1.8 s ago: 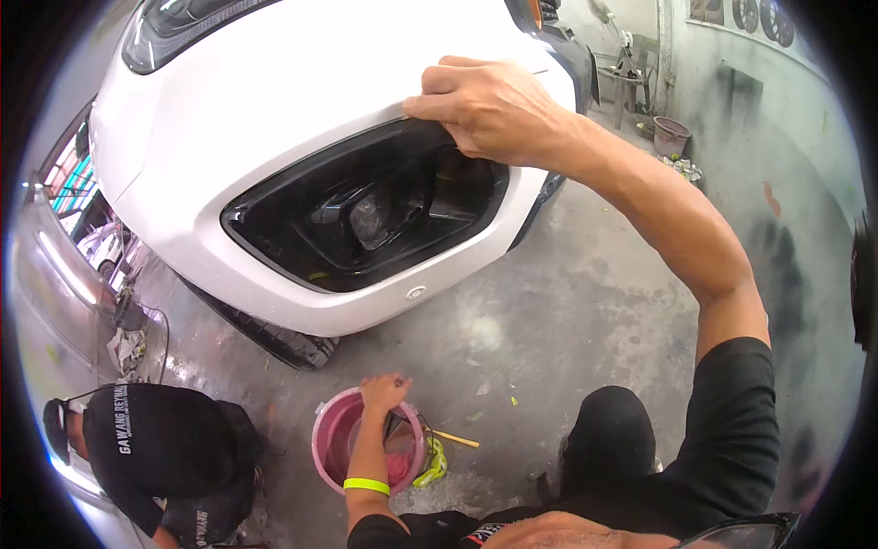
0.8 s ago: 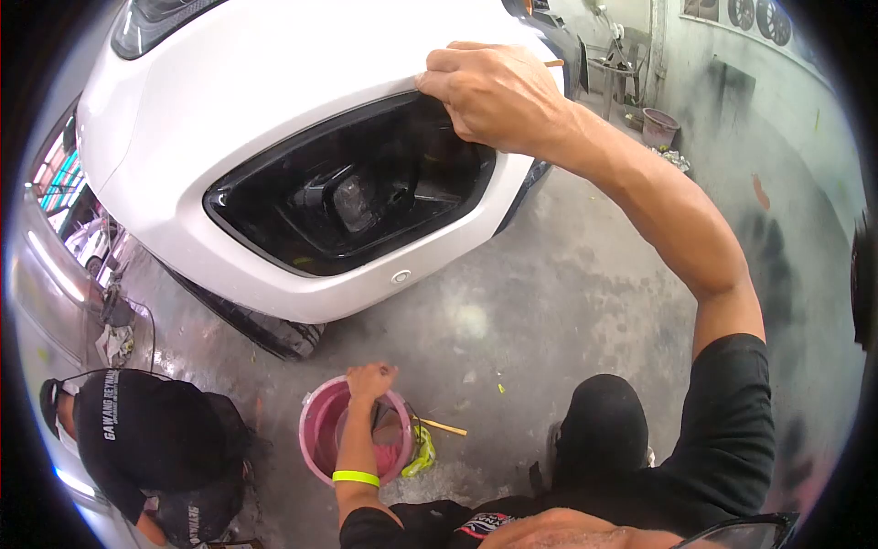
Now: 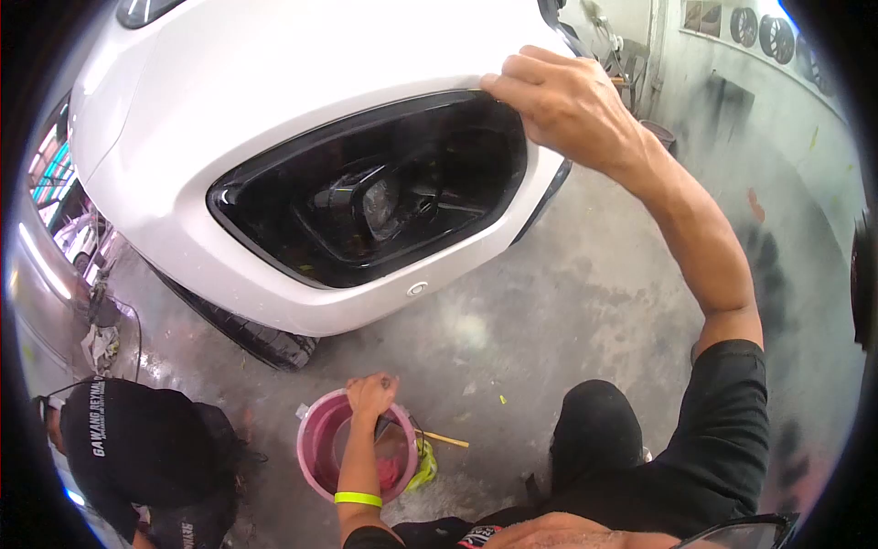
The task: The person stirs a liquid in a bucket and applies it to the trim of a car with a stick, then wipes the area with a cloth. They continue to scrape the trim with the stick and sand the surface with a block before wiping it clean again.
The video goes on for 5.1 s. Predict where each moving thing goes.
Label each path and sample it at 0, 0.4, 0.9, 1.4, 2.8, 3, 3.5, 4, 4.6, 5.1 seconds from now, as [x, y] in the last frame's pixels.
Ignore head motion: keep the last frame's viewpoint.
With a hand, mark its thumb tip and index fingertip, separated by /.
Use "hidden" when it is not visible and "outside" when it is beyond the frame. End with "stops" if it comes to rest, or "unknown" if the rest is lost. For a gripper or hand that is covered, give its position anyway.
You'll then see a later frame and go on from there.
thin wooden stick: hidden hidden [467, 360] [472, 400] [486, 92] [488, 93] [472, 90] [483, 87] [481, 88] [471, 87]
pink plastic bucket: [357, 447] [357, 447] [383, 426] [451, 403] [459, 389] stops
left hand: [396, 376]/[387, 378] [384, 383]/[348, 378] [450, 417]/[430, 416] [506, 417]/[500, 414] [350, 190]/[288, 150] stops
right hand: [517, 89]/[492, 83] [568, 168]/[557, 159] [474, 362]/[469, 362] [473, 403]/[462, 399] [510, 102]/[490, 88] [517, 93]/[492, 84] [504, 98]/[477, 86] [500, 83]/[490, 85] [502, 93]/[487, 86] [501, 90]/[474, 84]

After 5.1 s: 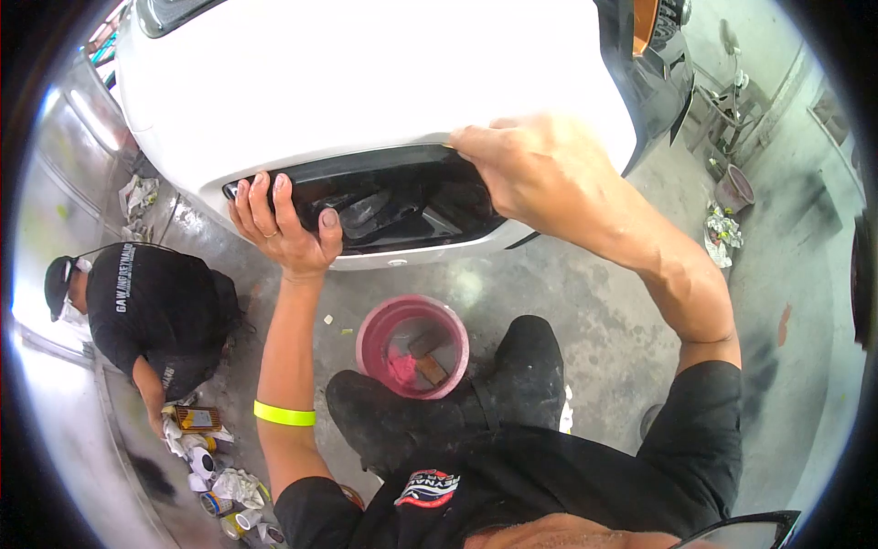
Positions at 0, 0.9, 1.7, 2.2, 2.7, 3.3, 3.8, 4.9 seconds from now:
thin wooden stick: [451, 144] [508, 161] [496, 144] [469, 146] [432, 145] [450, 142] [445, 146] [454, 147]
right hand: [486, 153]/[457, 141] [537, 162]/[526, 156] [510, 157]/[496, 142] [493, 141]/[483, 132] [473, 147]/[458, 142] [480, 144]/[467, 136] [464, 147]/[460, 140] [471, 158]/[460, 141]

